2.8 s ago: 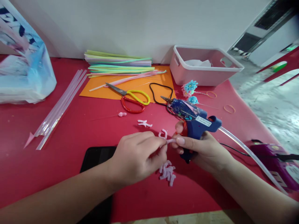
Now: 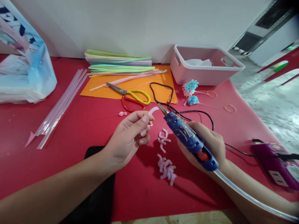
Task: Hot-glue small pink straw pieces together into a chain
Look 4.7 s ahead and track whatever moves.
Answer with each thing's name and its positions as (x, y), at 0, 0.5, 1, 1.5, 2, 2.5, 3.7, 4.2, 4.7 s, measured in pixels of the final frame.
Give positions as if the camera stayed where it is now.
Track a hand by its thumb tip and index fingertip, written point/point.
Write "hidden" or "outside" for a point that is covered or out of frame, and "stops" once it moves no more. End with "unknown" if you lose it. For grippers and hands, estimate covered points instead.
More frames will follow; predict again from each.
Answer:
blue hot glue gun: (189, 138) (186, 140) (183, 140) (180, 142) (180, 144) (181, 147) (182, 147) (193, 91) (176, 78)
small pink straw piece: (153, 110) (152, 111) (151, 113) (149, 115) (150, 117) (151, 116) (152, 114) (149, 111) (148, 110)
left hand: (154, 117)/(148, 123) (153, 116)/(148, 122) (148, 117)/(146, 124) (146, 118)/(144, 127) (146, 121)/(145, 129) (147, 121)/(144, 130) (146, 118)/(146, 126) (147, 113)/(143, 122) (147, 112)/(143, 122)
right hand: (180, 139)/(179, 135) (178, 139)/(179, 137) (178, 138)/(177, 137) (178, 138)/(175, 137) (177, 142)/(175, 140) (177, 144)/(175, 141) (178, 143)/(175, 141) (191, 108)/(195, 111) (178, 97)/(185, 97)

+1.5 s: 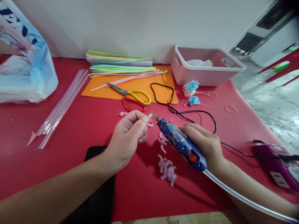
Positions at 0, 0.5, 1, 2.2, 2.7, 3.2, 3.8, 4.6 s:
blue hot glue gun: (180, 142) (181, 144) (181, 148) (183, 147) (194, 91) (177, 78) (178, 65) (200, 125)
small pink straw piece: (150, 116) (151, 117) (152, 117) (153, 115) (150, 111) (148, 111) (145, 111) (160, 124)
left hand: (147, 118)/(144, 127) (147, 121)/(146, 129) (147, 122)/(145, 130) (147, 118)/(147, 126) (148, 114)/(144, 122) (148, 112)/(143, 122) (145, 113)/(140, 122) (154, 126)/(154, 133)
right hand: (179, 139)/(175, 138) (177, 143)/(176, 140) (178, 145)/(176, 142) (178, 143)/(176, 141) (191, 108)/(195, 111) (179, 97)/(185, 97) (183, 90)/(187, 91) (209, 123)/(189, 115)

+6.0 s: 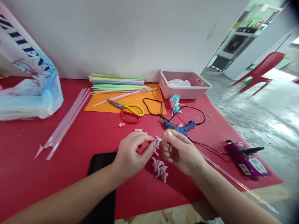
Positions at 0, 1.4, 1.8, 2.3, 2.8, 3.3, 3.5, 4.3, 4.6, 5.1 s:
blue hot glue gun: (179, 129) (179, 129) (179, 129) (178, 130) (211, 105) (202, 114) (196, 123) (186, 127) (185, 128) (189, 130)
small pink straw piece: (157, 141) (151, 130) (138, 130) hidden hidden hidden hidden hidden hidden hidden
small pink straw piece: (158, 139) (158, 139) (158, 139) (158, 139) (158, 139) (165, 134) (164, 137) (160, 140) stops
left hand: (154, 143)/(154, 145) (147, 133)/(145, 136) (134, 130)/(131, 132) (137, 137)/(139, 138) (155, 134)/(157, 138) (160, 132)/(160, 135) (158, 137)/(159, 139) (157, 139)/(159, 139) (158, 141)/(160, 141) (159, 140)/(158, 144)
right hand: (166, 132)/(167, 144) (175, 136)/(174, 132) (195, 132)/(185, 126) (189, 132)/(178, 128) (193, 114)/(192, 111) (174, 121)/(177, 120) (168, 135)/(170, 128) (164, 141)/(165, 135) (161, 146)/(164, 134) (162, 146)/(168, 140)

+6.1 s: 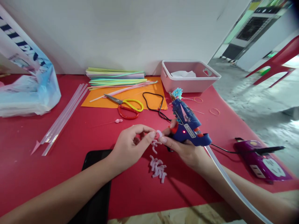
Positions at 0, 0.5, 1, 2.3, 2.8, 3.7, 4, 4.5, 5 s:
blue hot glue gun: (188, 124) (188, 125) (189, 122) (194, 128) (186, 141) (183, 145) (186, 144) (184, 146) (186, 145)
small pink straw piece: (159, 133) (160, 132) (161, 136) (148, 121) (151, 124) stops
left hand: (155, 134)/(154, 137) (158, 139)/(158, 137) (159, 140)/(159, 142) (149, 123)/(144, 128) (151, 124)/(146, 131) stops
right hand: (160, 139)/(168, 133) (157, 136)/(169, 132) (161, 135)/(171, 129) (179, 138)/(177, 138) (177, 142)/(175, 139) stops

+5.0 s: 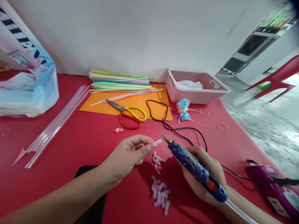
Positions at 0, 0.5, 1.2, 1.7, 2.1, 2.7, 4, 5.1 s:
blue hot glue gun: (196, 169) (193, 170) (191, 170) (191, 172) (188, 173) (188, 173) (189, 172) (191, 170)

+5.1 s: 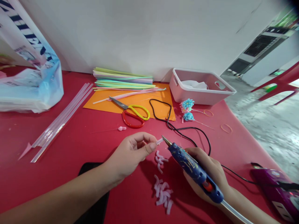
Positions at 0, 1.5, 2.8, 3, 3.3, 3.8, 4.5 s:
left hand: (162, 142)/(155, 147) (157, 139)/(153, 143) (161, 143)/(154, 147) (161, 144)/(154, 148) (161, 144)/(154, 148) stops
right hand: (186, 168)/(183, 157) (185, 162)/(183, 154) (184, 166)/(182, 162) (183, 168)/(181, 165) stops

